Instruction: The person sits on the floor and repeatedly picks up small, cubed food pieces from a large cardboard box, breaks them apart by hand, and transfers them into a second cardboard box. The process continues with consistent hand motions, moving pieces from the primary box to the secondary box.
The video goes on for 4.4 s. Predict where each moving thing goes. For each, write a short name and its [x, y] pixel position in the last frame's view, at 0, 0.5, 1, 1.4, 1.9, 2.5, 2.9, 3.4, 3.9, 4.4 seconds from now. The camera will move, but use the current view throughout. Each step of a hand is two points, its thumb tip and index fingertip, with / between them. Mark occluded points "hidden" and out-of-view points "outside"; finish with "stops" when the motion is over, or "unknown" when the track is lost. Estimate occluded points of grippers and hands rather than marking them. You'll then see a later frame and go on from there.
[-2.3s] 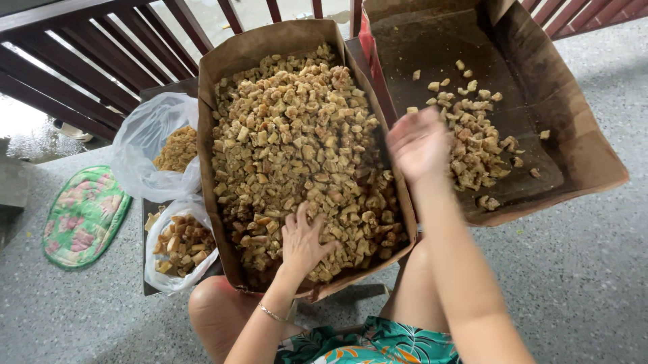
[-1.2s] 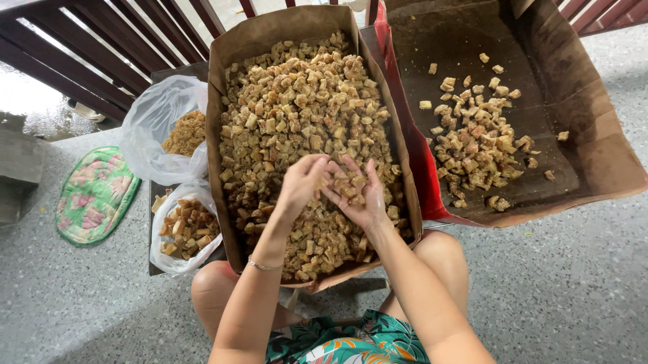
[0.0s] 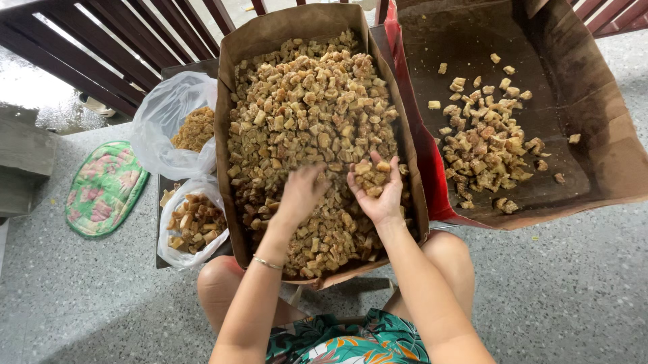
handful of golden food cubes: [371, 177] [368, 180] [361, 182] [364, 184] [373, 176] [382, 172] [367, 178] [373, 174] [460, 133] hidden
left hand: [329, 183]/[323, 164] [320, 226]/[316, 208] [340, 192]/[349, 170] [341, 178]/[361, 167] [325, 198]/[333, 196] [330, 180]/[338, 172] [346, 153]/[356, 160] [349, 155]/[351, 140] [310, 207]/[312, 199] [297, 193]/[299, 183]
right hand: [397, 159]/[374, 154] [389, 163]/[369, 155] [385, 166]/[360, 154] [385, 162]/[358, 153] [397, 160]/[373, 149] [405, 151]/[378, 142] [390, 156]/[362, 149] [397, 157]/[369, 147] [494, 120]/[464, 114] [451, 119]/[452, 124]

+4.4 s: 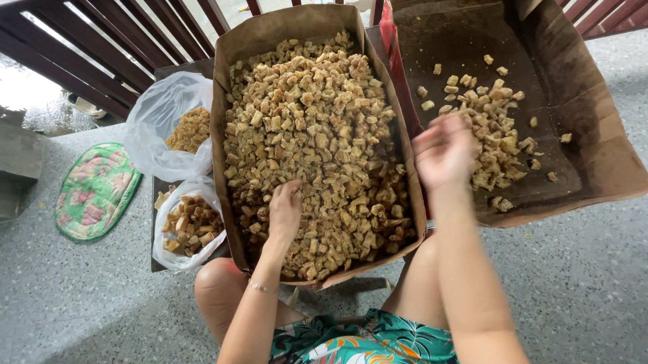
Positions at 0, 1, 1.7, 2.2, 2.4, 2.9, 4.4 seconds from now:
left hand: [297, 193]/[299, 183] [322, 188]/[315, 188] [347, 183]/[340, 153] [326, 213]/[329, 195] [343, 199]/[351, 182] [339, 182]/[346, 155] [318, 203]/[327, 185]
right hand: [450, 120]/[451, 125] [374, 173]/[374, 167] [378, 171]/[377, 167] [370, 173]/[367, 171] [373, 166]/[351, 169] [383, 161]/[348, 160] [368, 170]/[356, 170]

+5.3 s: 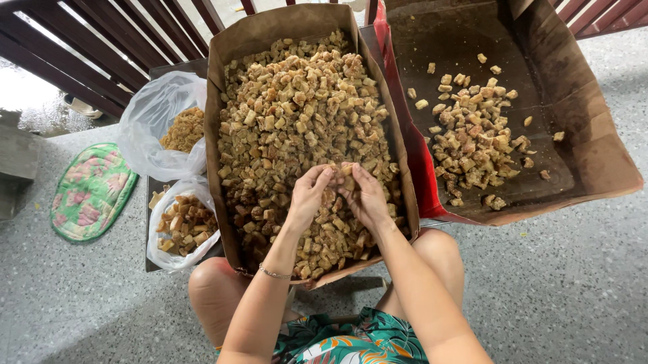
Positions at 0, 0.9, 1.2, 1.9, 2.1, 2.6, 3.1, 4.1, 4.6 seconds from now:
handful of golden food cubes: [346, 182] [352, 191] [350, 190] [351, 183] [353, 184] [351, 184] [352, 185] [355, 185] [378, 172]
left hand: [328, 170]/[335, 168] [344, 195]/[358, 150] [343, 189]/[358, 143] [262, 185]/[247, 164] [280, 211]/[244, 185] [289, 195]/[292, 189] [340, 161]/[343, 151] [344, 161]/[347, 146] [297, 175]/[299, 164]
right hand: [357, 165]/[344, 163] [364, 161]/[340, 165] [365, 162]/[343, 164] [374, 161]/[349, 158] [373, 163]/[349, 160] [375, 163]/[349, 157] [373, 162]/[344, 158] [375, 161]/[348, 156] [405, 154]/[381, 150]

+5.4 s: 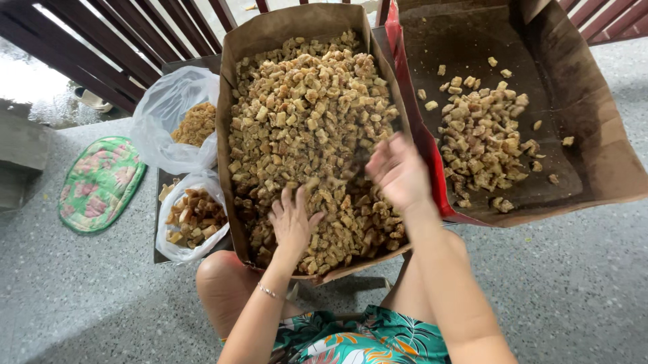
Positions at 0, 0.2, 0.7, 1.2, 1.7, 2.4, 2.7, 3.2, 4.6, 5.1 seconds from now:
handful of golden food cubes: hidden hidden hidden [357, 176] [357, 187] [365, 184] [364, 186] [360, 185] [362, 191] [367, 189]
left hand: [322, 214]/[301, 186] [316, 221]/[300, 187] [307, 208]/[305, 195] [361, 170]/[352, 156] [360, 171]/[351, 153] [346, 228]/[338, 197] [340, 240]/[338, 215] [331, 188]/[336, 171] [354, 161]/[356, 151] [351, 162]/[354, 163]
right hand: [397, 140]/[390, 142] [360, 169]/[356, 168] [359, 176]/[354, 175] [378, 163]/[347, 160] [378, 165]/[351, 160] [396, 164]/[370, 155] [390, 163]/[367, 158] [394, 164]/[361, 155] [368, 171]/[360, 168] [372, 171]/[362, 168]

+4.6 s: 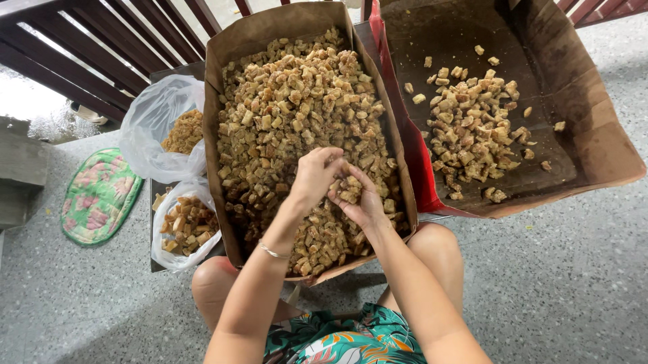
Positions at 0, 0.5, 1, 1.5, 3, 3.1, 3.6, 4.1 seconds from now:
handful of golden food cubes: [349, 189] [354, 187] [360, 182] [356, 181] [350, 189] [354, 186] [363, 180] [465, 119]
left hand: [339, 160]/[341, 150] [337, 161]/[340, 162] [365, 181]/[356, 167] [334, 161]/[342, 157] [330, 156]/[334, 152] [338, 169]/[340, 156] [307, 183]/[303, 164] [291, 201]/[283, 186]
right hand: [355, 169]/[347, 167] [358, 169]/[349, 166] [371, 160]/[350, 152] [376, 160]/[355, 150] [361, 166]/[347, 162] [365, 168]/[348, 160] [374, 157]/[361, 152] [525, 98]/[499, 106]

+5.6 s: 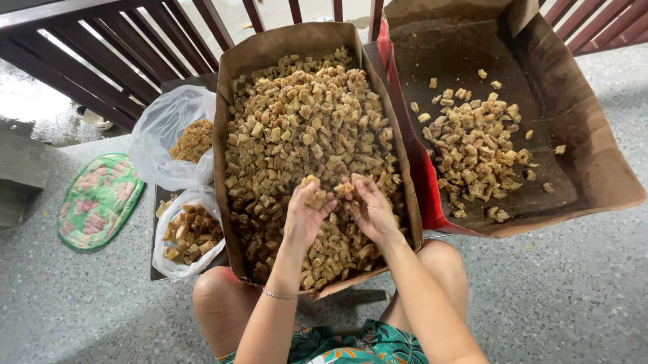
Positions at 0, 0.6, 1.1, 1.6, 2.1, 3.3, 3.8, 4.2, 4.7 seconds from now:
handful of golden food cubes: [347, 190] [354, 191] [354, 205] [355, 198] [368, 197] [365, 200] [356, 206] [363, 202] [352, 203]
small clump of golden food cubes: [315, 192] [317, 191] [323, 198] [335, 191] [326, 207] [328, 195] [333, 193] [334, 197] [329, 198]
left hand: [313, 183]/[315, 182] [328, 194]/[314, 187] [340, 203]/[327, 193] [352, 198]/[342, 185] [340, 208]/[329, 201] [329, 191]/[331, 186] [344, 199]/[337, 179] [343, 199]/[341, 190] [327, 186]/[340, 185]
right hand: [361, 182]/[355, 177] [358, 184]/[350, 178] [349, 194]/[342, 186] [375, 178]/[354, 177] [391, 177]/[368, 175] [375, 182]/[362, 182] [353, 193]/[344, 183] [349, 199]/[347, 185] [358, 192]/[346, 185]

